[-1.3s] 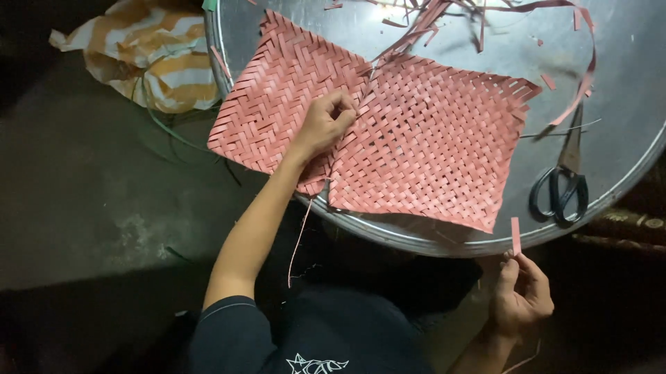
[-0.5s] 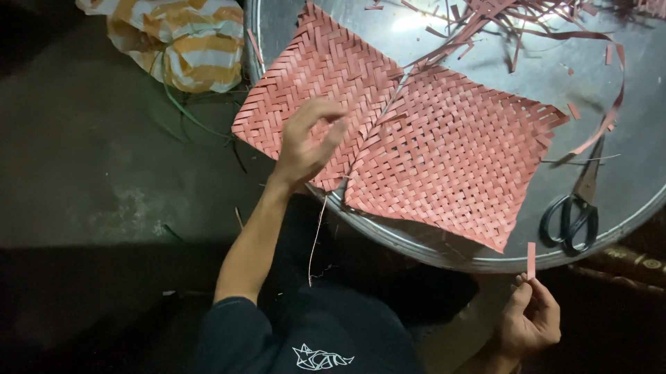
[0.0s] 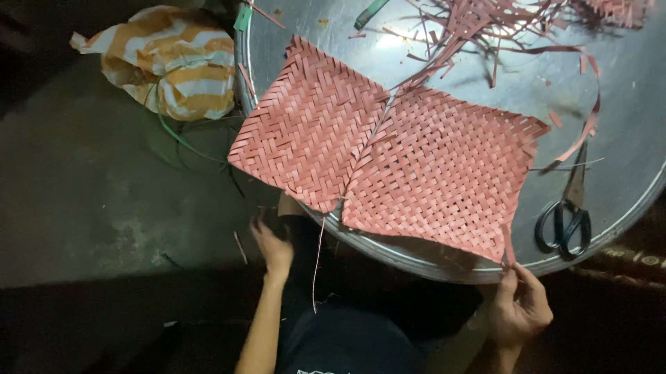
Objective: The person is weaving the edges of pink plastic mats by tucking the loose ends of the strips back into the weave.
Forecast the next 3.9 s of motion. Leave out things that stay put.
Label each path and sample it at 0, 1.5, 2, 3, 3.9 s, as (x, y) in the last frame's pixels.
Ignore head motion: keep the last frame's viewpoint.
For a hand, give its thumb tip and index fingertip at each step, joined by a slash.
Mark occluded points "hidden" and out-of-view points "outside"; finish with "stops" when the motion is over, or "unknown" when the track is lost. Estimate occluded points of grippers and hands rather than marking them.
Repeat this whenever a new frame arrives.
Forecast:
short pink plastic strip: (509, 247) (521, 252) (529, 260) (514, 257) (515, 259)
left hand: (283, 225)/(264, 211) (318, 235)/(308, 211) (311, 232)/(305, 212) (325, 232)/(306, 209) (323, 230)/(306, 209)
right hand: (512, 268)/(518, 264) (520, 276)/(524, 269) (523, 280)/(532, 276) (517, 281)/(521, 275) (517, 283)/(522, 277)

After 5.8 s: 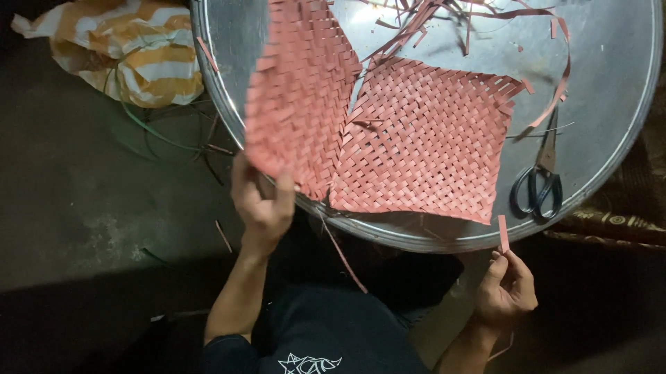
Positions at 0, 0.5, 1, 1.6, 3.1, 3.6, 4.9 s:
pink herringbone woven mat: (300, 96) (345, 106) (346, 101) (328, 94) (287, 114) stops
short pink plastic strip: (504, 235) (506, 240) (503, 238) (498, 242) (479, 249) (499, 255) (501, 244)
left hand: (285, 169)/(265, 141) (335, 190)/(322, 163) (337, 190)/(322, 164) (312, 178)/(301, 156) (276, 209)/(261, 191) (298, 222)/(282, 202) (299, 226)/(280, 200)
right hand: (504, 257)/(508, 250) (504, 261)/(510, 256) (502, 261)/(507, 255) (497, 265)/(500, 259) (479, 271)/(482, 265) (506, 276)/(507, 270) (509, 261)/(508, 256)

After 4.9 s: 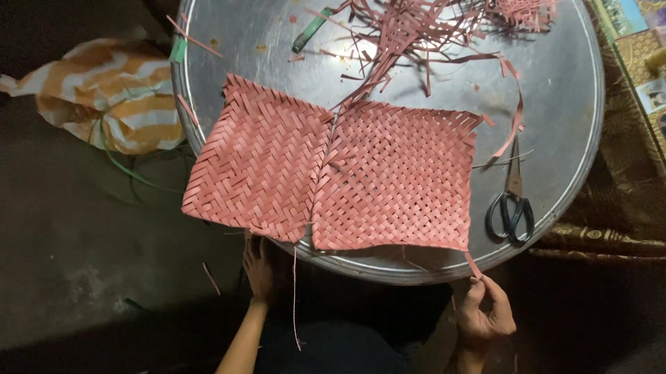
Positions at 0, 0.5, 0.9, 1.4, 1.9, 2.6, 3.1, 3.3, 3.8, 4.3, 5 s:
short pink plastic strip: (473, 266) (469, 271) (470, 278) (475, 294) (483, 293) (430, 215) (436, 203) (443, 206) (442, 214) (428, 211) (421, 217)
left hand: (283, 261)/(263, 237) (285, 258)/(263, 235) (283, 254)/(264, 236) (331, 279)/(323, 272) (385, 249)/(386, 234) (381, 244)/(380, 233) (381, 244)/(383, 236) (382, 244)/(383, 235) (381, 243)/(383, 234) (378, 242)/(379, 233) (376, 243)/(375, 232)
right hand: (483, 282)/(481, 277) (478, 285)/(477, 282) (478, 293)/(479, 292) (475, 317)/(481, 311) (459, 313)/(478, 300) (417, 232)/(422, 217) (423, 227)/(431, 216) (424, 227)/(438, 217) (437, 229)/(436, 223) (425, 229)/(426, 223) (423, 231)/(424, 227)

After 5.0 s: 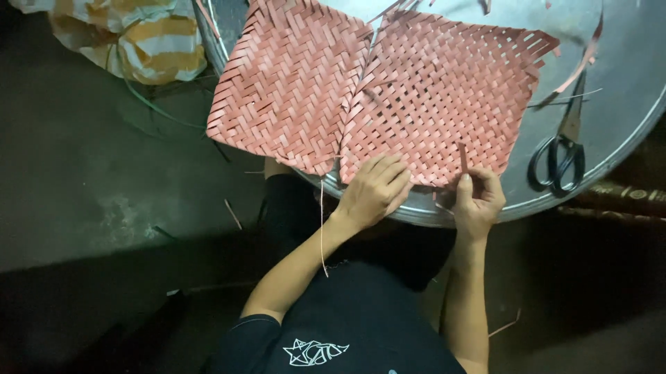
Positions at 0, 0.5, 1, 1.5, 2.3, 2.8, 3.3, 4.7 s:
short pink plastic strip: (463, 159) (483, 152) (517, 182) (550, 203) (580, 226) hidden hidden (496, 249)
right hand: (464, 174)/(465, 170) (472, 172)/(474, 165) (510, 206)/(503, 205) (527, 213)/(527, 225) (558, 247)/(543, 246) outside outside (501, 256)/(502, 251)

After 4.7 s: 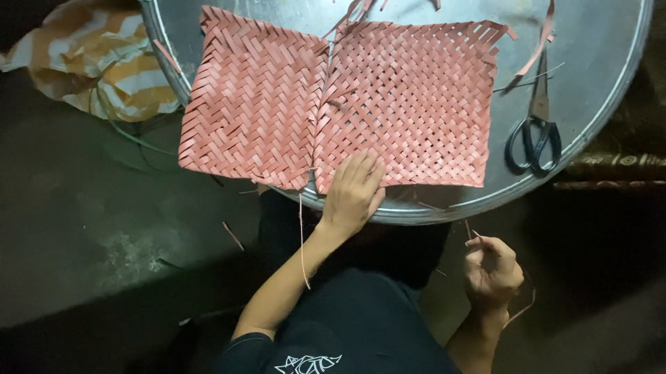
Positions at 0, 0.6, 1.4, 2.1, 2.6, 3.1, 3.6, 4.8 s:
pink open-weave mat: (407, 105) (325, 103) (395, 114) (387, 112) (393, 111) (407, 108) (405, 106) (396, 108)
short pink plastic strip: (478, 237) (477, 229) (464, 217) (435, 204) stops
left hand: (381, 184)/(384, 163) (320, 191)/(321, 180) (382, 192)/(382, 182) (377, 192)/(375, 180) (379, 192)/(377, 180) (386, 187)/(386, 177) (386, 186)/(386, 176) (380, 188)/(379, 178)
right hand: (484, 243)/(483, 238) (482, 239)/(482, 233) (472, 231)/(471, 222) (447, 219)/(446, 210) stops

